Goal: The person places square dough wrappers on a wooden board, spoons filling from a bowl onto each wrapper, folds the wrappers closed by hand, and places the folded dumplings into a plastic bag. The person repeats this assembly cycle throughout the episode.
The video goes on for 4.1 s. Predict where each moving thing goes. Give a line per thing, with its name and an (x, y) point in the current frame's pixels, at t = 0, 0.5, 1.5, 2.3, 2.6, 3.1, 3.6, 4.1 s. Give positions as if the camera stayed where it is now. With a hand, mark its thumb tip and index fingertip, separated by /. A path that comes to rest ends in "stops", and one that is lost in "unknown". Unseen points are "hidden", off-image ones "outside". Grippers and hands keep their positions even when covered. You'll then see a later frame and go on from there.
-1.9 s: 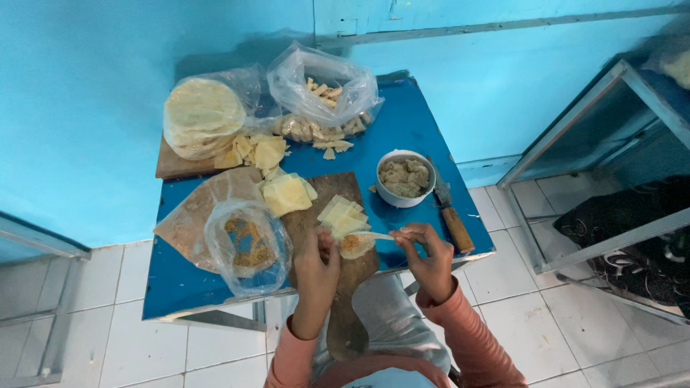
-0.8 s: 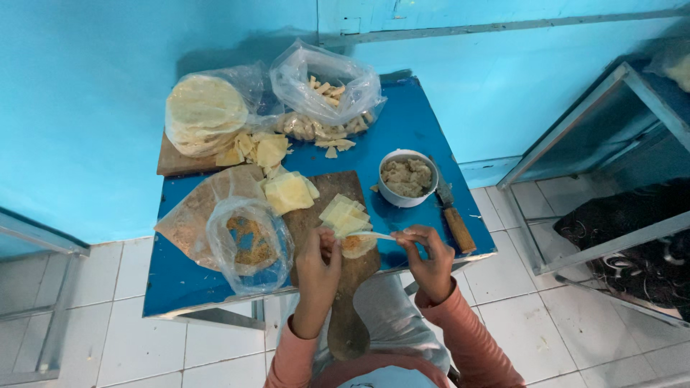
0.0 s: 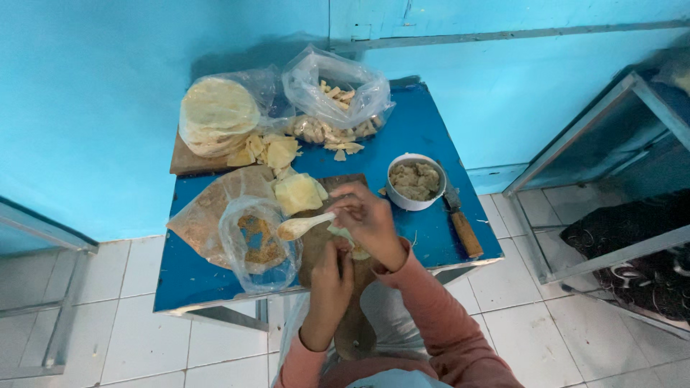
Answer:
white plastic spoon: (305, 224) (262, 231) stops
square dough wrapper: (359, 252) (367, 248) (356, 241) (354, 243) (356, 236) (354, 234) (356, 236) (356, 240)
left hand: (347, 254)/(344, 246) (351, 251)/(344, 240) (351, 252)/(348, 233) (356, 259)/(349, 225) (353, 252)/(349, 224) (349, 247)/(348, 219) (351, 247)/(350, 227) (350, 243)/(350, 235)
right hand: (336, 211)/(334, 194) (385, 235)/(389, 209) (364, 253)/(364, 232) (367, 258)/(357, 229) (361, 259)/(360, 224) (363, 245)/(359, 225) (360, 253)/(360, 221) (362, 242)/(357, 217)

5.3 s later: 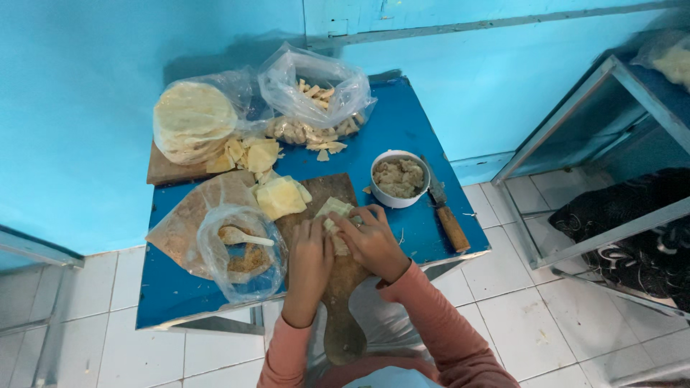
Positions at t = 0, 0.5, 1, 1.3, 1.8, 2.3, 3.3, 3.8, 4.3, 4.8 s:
white plastic spoon: (245, 238) (245, 238) (245, 238) (245, 238) (245, 238) (251, 237) (265, 235) (362, 225) (366, 234) (351, 249)
square dough wrapper: (332, 227) (334, 228) (341, 232) (344, 240) (338, 96) hidden hidden hidden hidden hidden
square dough wrapper: hidden hidden hidden hidden (337, 242) (337, 242) (337, 242) (337, 242) (335, 250) (334, 257)
left hand: (328, 234)/(324, 217) (334, 235)/(320, 214) (335, 236)/(322, 214) (338, 240)/(318, 216) (324, 248)/(307, 226) (341, 273)/(334, 261) (334, 273)/(328, 263) (329, 246)/(314, 236) (322, 250)/(316, 243) (318, 257)/(309, 246)
right hand: (340, 233)/(330, 213) (352, 222)/(356, 196) (350, 236)/(346, 204) (346, 238)/(338, 210) (348, 127)/(355, 83) (275, 244)/(264, 225) (289, 219)/(286, 202) (392, 220)/(396, 201) (398, 234)/(403, 217) (381, 249)/(387, 242)

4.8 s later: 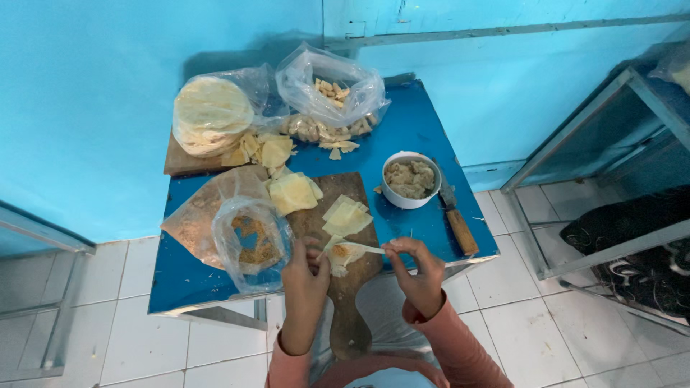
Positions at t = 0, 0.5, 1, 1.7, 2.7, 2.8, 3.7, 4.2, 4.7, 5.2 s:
white plastic spoon: (359, 248) (357, 247) (325, 226) (254, 248) stops
left hand: (325, 254)/(317, 243) (325, 255)/(315, 241) (330, 268)/(332, 253) (334, 269)/(337, 254) (337, 266)/(337, 255) (338, 269)/(339, 256) (338, 266)/(337, 255) (333, 256)/(333, 250) (335, 266)/(336, 256) (331, 256)/(332, 250)
right hand: (388, 249)/(395, 243) (389, 252)/(395, 247) (363, 223)/(371, 200) (359, 261)/(367, 227) (349, 268)/(348, 238) (351, 268)/(346, 238) (345, 260)/(337, 233) (345, 253)/(335, 224) (344, 261)/(334, 230) (344, 257)/(336, 231)

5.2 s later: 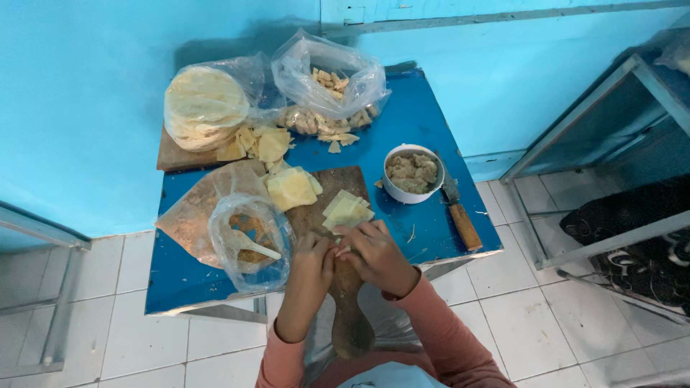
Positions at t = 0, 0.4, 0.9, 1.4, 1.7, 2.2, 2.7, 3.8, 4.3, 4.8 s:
white plastic spoon: (252, 246) (252, 246) (252, 246) (252, 246) (252, 246) (255, 243) (253, 235) (376, 210) (365, 229) (350, 251)
square dough wrapper: (337, 242) (336, 238) (336, 234) (348, 234) (343, 94) hidden hidden hidden hidden hidden
square dough wrapper: hidden hidden hidden hidden (343, 218) (343, 218) (343, 218) (343, 218) (340, 242) (334, 256)
left hand: (331, 251)/(332, 246) (330, 249)/(331, 242) (332, 242)/(321, 224) (326, 242)/(314, 224) (326, 250)/(314, 232) (356, 283)/(349, 269) (356, 283)/(350, 269) (337, 226)/(323, 222) (327, 246)/(320, 236) (320, 261)/(311, 250)
right hand: (344, 253)/(336, 227) (345, 244)/(334, 224) (344, 240)/(346, 202) (356, 239)/(346, 197) (358, 144)/(373, 90) (278, 257)/(271, 230) (270, 235)/(252, 216) (408, 214)/(410, 196) (398, 232)/(399, 215) (388, 257)/(381, 250)

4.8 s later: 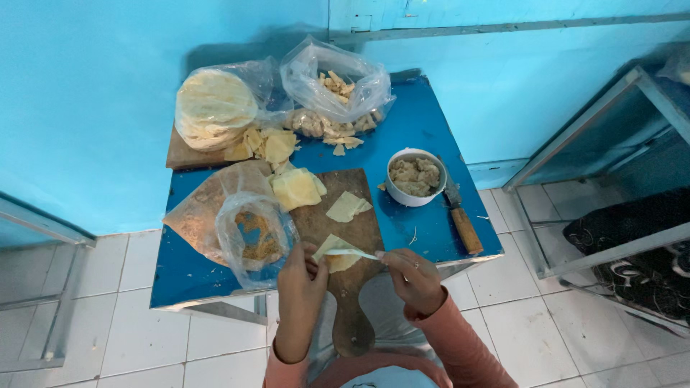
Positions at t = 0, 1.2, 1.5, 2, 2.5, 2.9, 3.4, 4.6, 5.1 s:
white plastic spoon: (351, 252) (264, 243) stops
square dough wrapper: (336, 255) (339, 254) (338, 254) (337, 252) (333, 249) (333, 252) (330, 247) (329, 242) (325, 241)
left hand: (322, 262)/(313, 251) (322, 271)/(327, 260) (327, 269)/(331, 258) (330, 268)/(332, 259) (333, 267)/(329, 253) (336, 276)/(332, 262) (330, 269)/(331, 258) (324, 250)/(324, 247) (323, 252)/(320, 248)
right hand: (389, 259)/(383, 252) (358, 259)/(359, 230) (358, 255)/(358, 227) (356, 252)/(358, 221) (343, 266)/(344, 239) (348, 268)/(342, 241) (344, 266)/(336, 245) (339, 246)/(327, 225) (337, 244)/(325, 224)

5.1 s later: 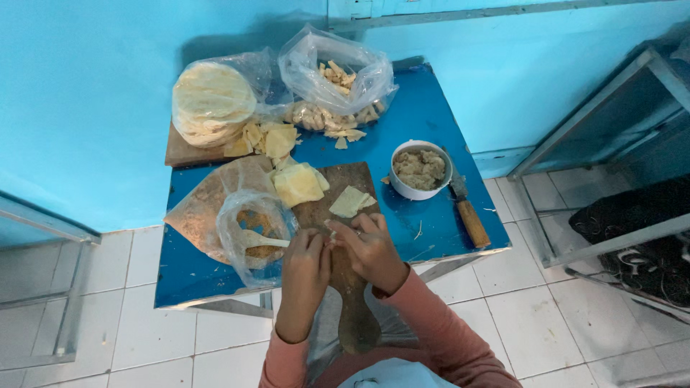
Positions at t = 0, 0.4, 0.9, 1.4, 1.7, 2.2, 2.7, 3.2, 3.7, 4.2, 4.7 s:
square dough wrapper: (329, 237) (326, 230) (330, 232) (363, 167) (309, 142) (309, 142) (309, 142) (306, 140) hidden hidden hidden
square dough wrapper: (350, 202) (350, 202) (350, 202) (350, 202) (350, 202) (352, 201) (350, 234) (349, 237) (349, 237) hidden hidden
left hand: (327, 248)/(324, 244) (323, 233)/(321, 220) (337, 242)/(317, 213) (325, 245)/(304, 218) (330, 228)/(325, 213) (341, 209)/(333, 202) (334, 237)/(328, 235) (341, 247)/(328, 237) (342, 247)/(332, 234) (345, 250)/(331, 233) (344, 253)/(328, 235)
right hand: (341, 240)/(329, 220) (341, 245)/(328, 216) (342, 240)/(337, 205) (373, 174)/(360, 137) (369, 181)/(371, 147) (366, 198)/(365, 170) (367, 238)/(364, 201) (302, 139)/(292, 119) (345, 90)/(345, 40) (281, 235)/(260, 214) (281, 228)/(270, 215)

